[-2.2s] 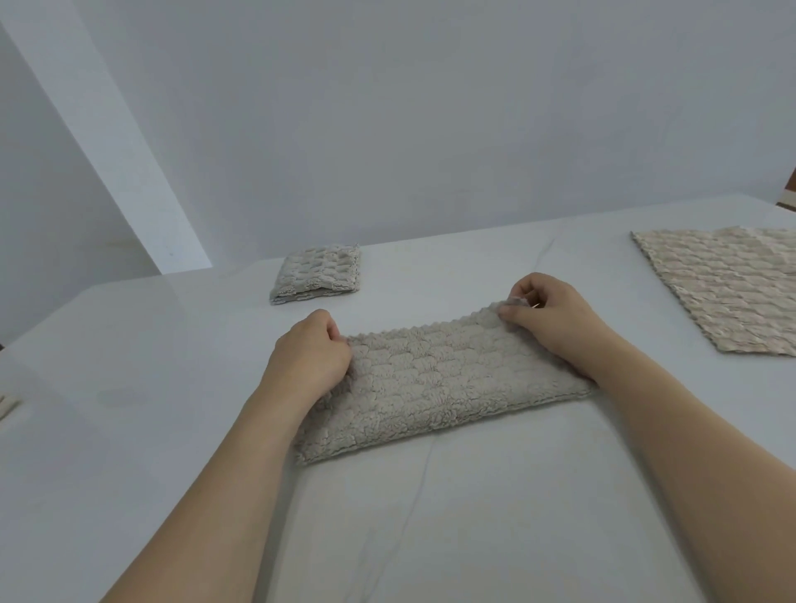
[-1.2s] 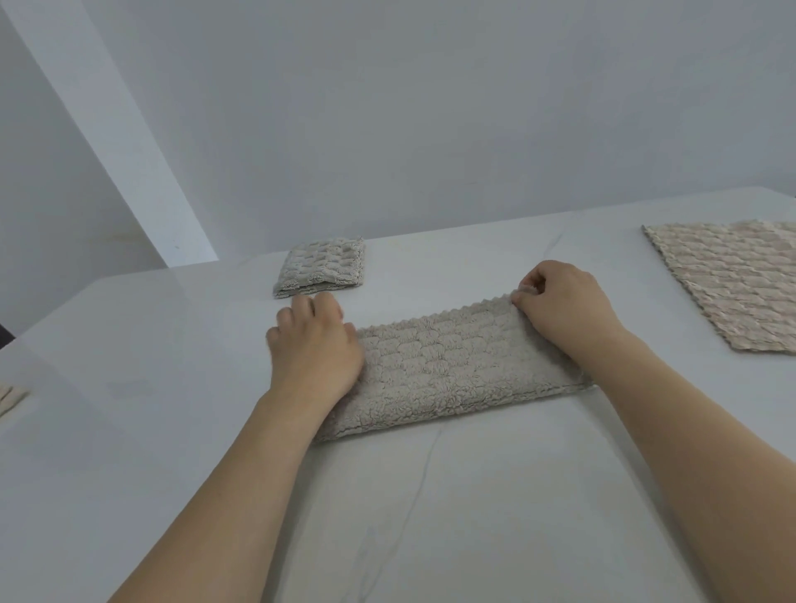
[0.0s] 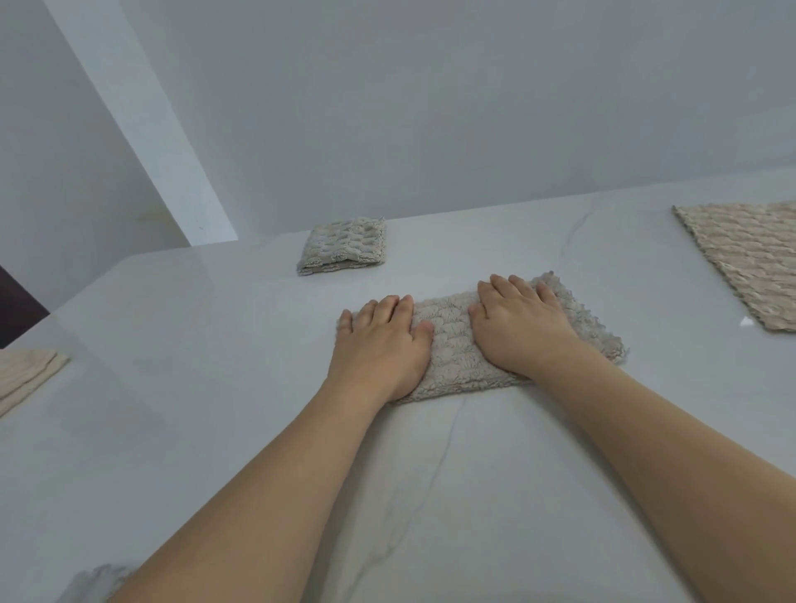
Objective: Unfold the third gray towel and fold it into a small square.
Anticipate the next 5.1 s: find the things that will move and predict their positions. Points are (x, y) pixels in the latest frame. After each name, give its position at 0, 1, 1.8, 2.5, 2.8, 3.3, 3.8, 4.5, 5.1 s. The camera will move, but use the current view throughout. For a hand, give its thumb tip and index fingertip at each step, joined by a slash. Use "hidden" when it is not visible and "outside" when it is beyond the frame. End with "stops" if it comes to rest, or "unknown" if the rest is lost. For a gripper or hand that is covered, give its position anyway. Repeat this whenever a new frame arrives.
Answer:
gray textured towel: (460, 342) (467, 345) (466, 347) (470, 347) (468, 346) (468, 346) (466, 348) (473, 369) (479, 389)
left hand: (422, 318)/(406, 292) (423, 341)/(409, 306) (450, 330)/(433, 296) (456, 330)/(440, 299) (446, 333)/(429, 299) (443, 322)/(427, 291) (431, 333)/(415, 301) (450, 444)/(416, 373) (436, 511)/(484, 470)
right hand: (476, 302)/(483, 280) (493, 322)/(485, 290) (488, 316)/(478, 285) (486, 321)/(476, 288) (496, 315)/(482, 286) (481, 308)/(472, 274) (486, 318)/(477, 289) (489, 315)/(490, 284) (477, 330)/(477, 301)

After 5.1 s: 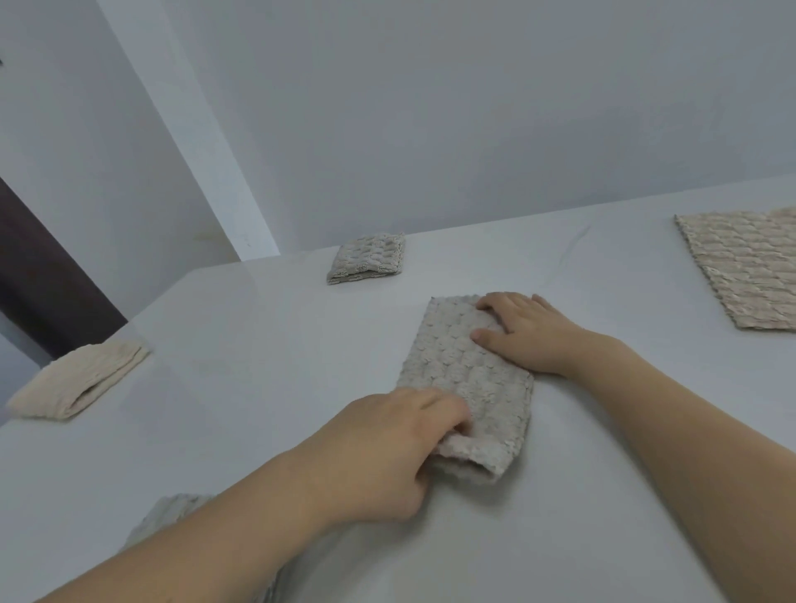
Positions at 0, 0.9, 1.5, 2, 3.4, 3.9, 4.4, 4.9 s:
gray textured towel: (468, 375) (474, 335) (479, 337) (480, 350) (474, 325) (468, 312) (464, 317) (465, 327)
left hand: (420, 463)/(460, 434) (455, 296)/(452, 303) (451, 291)/(437, 311) (451, 320)/(452, 327) (436, 335)/(431, 306) (477, 355)/(462, 338) (470, 363)/(467, 341) (479, 367)/(465, 341)
right hand: (472, 328)/(476, 304) (504, 296)/(500, 301) (507, 295)/(518, 295) (478, 291)/(504, 310) (482, 274)/(511, 299) (485, 282)/(506, 298) stops

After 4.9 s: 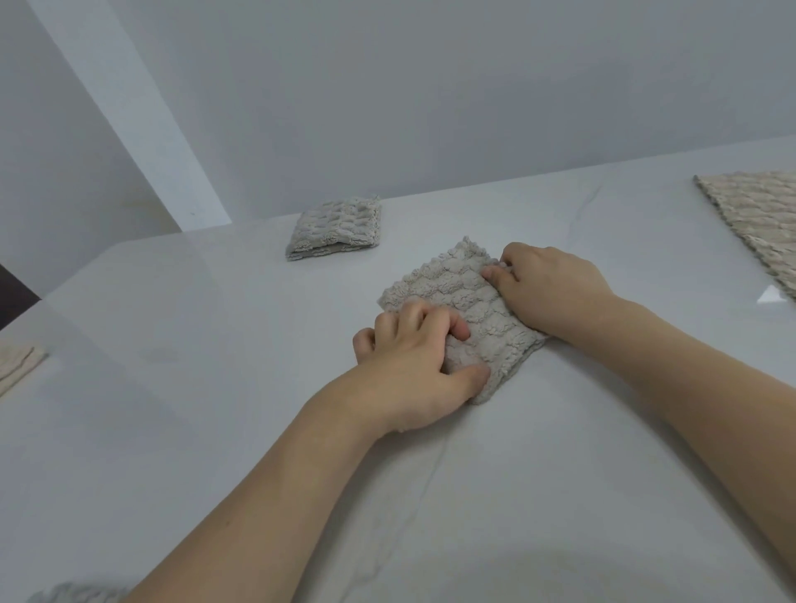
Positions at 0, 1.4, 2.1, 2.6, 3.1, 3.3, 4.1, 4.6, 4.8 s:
gray textured towel: (465, 315) (472, 332) (471, 330) (476, 329) (475, 325) (516, 306) (527, 216) (537, 186) (538, 187)
left hand: (490, 369)/(468, 334) (437, 311)/(415, 280) (437, 329)/(415, 291) (447, 308)/(419, 279) (412, 341)/(420, 297) (466, 345)/(460, 307) (499, 229)/(490, 208) (512, 206)/(506, 212) (517, 208)/(511, 180)
right hand: (487, 259)/(510, 273) (491, 273)/(478, 257) (495, 274)/(482, 263) (491, 280)/(481, 256) (514, 302)/(556, 314) (565, 278)/(568, 283) (541, 204)/(542, 187) (560, 173)/(558, 188) (558, 182)/(548, 183)

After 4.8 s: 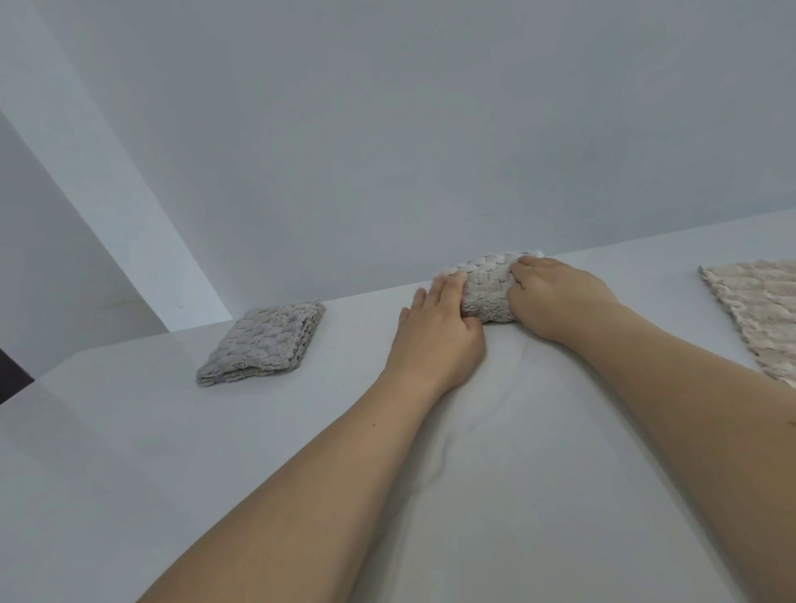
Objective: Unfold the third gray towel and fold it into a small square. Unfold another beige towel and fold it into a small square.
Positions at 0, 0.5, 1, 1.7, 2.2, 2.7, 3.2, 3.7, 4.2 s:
beige textured towel: (766, 311) (766, 311) outside outside (748, 432) (539, 514) (529, 514) (539, 515) (530, 500)
left hand: (463, 316)/(460, 279) (461, 316)/(455, 284) (722, 490)/(692, 408) outside outside outside (469, 461)/(459, 397) (379, 457)/(371, 401) (460, 592)/(441, 481)
right hand: (518, 280)/(512, 277) (521, 272)/(529, 261) (792, 308)/(781, 300) outside (573, 429)/(589, 370) (471, 493)/(476, 405) (510, 441)/(504, 383) (604, 421)/(601, 366) (557, 580)/(552, 468)

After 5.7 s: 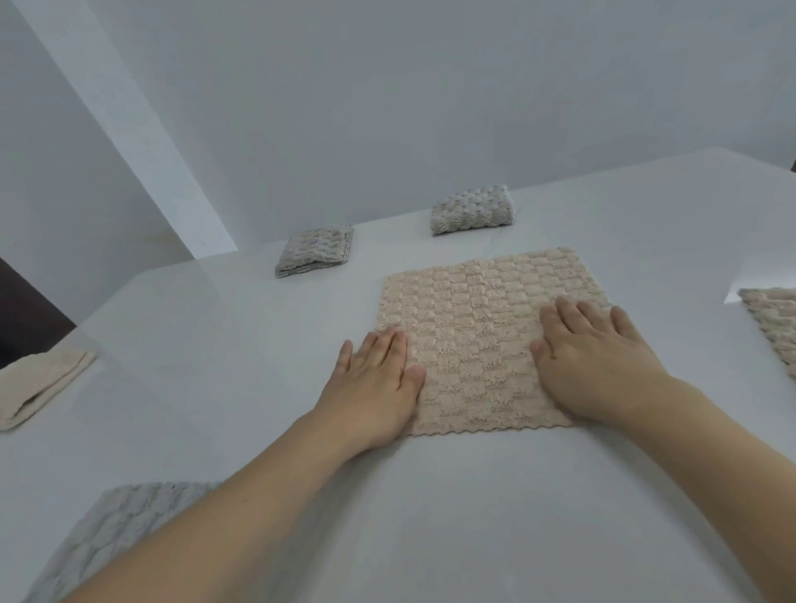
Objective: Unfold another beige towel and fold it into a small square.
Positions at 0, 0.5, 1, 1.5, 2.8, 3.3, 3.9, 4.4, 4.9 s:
beige textured towel: (488, 336) (491, 336) (489, 338) (488, 336) (487, 331) (486, 325) (465, 350) (453, 325) (444, 316)
left hand: (413, 362)/(399, 327) (409, 326)/(391, 300) (458, 291)/(448, 268) (466, 282)/(458, 259) (445, 355)/(431, 317) (391, 370)/(397, 370) (351, 247)/(335, 244) (368, 244)/(376, 236) (352, 266)/(368, 256)
right hand: (540, 328)/(546, 293) (545, 296)/(550, 270) (495, 280)/(493, 256) (493, 277)/(492, 254) (512, 334)/(519, 298) (522, 396)/(508, 366) (501, 228)/(508, 232) (523, 238)/(497, 224) (509, 239)/(488, 241)

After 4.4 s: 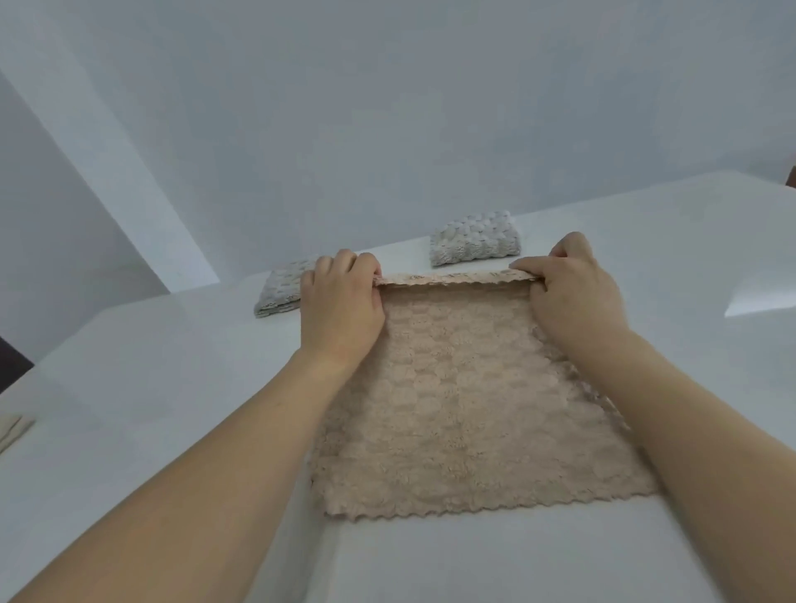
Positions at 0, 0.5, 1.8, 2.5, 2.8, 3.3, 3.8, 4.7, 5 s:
beige textured towel: (466, 379) (458, 372) (460, 415) (453, 409) (457, 408) (451, 408) (462, 406) (460, 406) (454, 419)
left hand: (364, 285)/(372, 275) (345, 313)/(365, 300) (378, 484)/(376, 489) (421, 380)/(416, 343) (412, 380)/(401, 346) (416, 384)/(405, 349) (441, 388)/(419, 353) (397, 385)/(383, 352) (371, 422)/(356, 415)
right hand: (545, 277)/(513, 259) (532, 281)/(504, 281) (521, 358)/(547, 384) (486, 367)/(486, 329) (494, 362)/(493, 326) (475, 364)/(465, 329) (471, 374)/(467, 334) (507, 357)/(501, 322) (521, 365)/(568, 331)

